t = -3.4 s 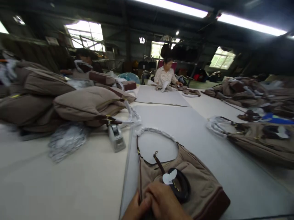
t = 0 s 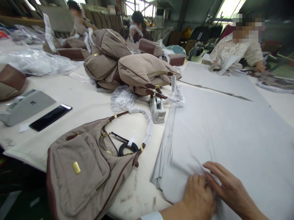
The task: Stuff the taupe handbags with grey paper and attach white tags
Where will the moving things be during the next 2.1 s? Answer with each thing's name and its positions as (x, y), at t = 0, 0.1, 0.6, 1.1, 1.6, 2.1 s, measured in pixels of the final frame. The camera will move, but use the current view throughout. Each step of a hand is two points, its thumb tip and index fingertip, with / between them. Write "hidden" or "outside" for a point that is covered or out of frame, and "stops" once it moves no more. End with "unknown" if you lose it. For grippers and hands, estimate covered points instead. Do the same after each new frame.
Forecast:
grey paper sheet: (230, 153) (228, 152) (232, 148) (241, 175) (209, 159) (212, 163)
left hand: (218, 204)/(213, 184) (217, 202)/(216, 178) (211, 191)/(212, 189) (173, 154)/(172, 150) (170, 146)/(168, 148) (171, 156)/(167, 152)
right hand: (208, 175)/(202, 169) (189, 164)/(176, 158) (199, 165)/(196, 166) (218, 180)/(211, 172) (282, 183)/(288, 189) (278, 183)/(273, 184)

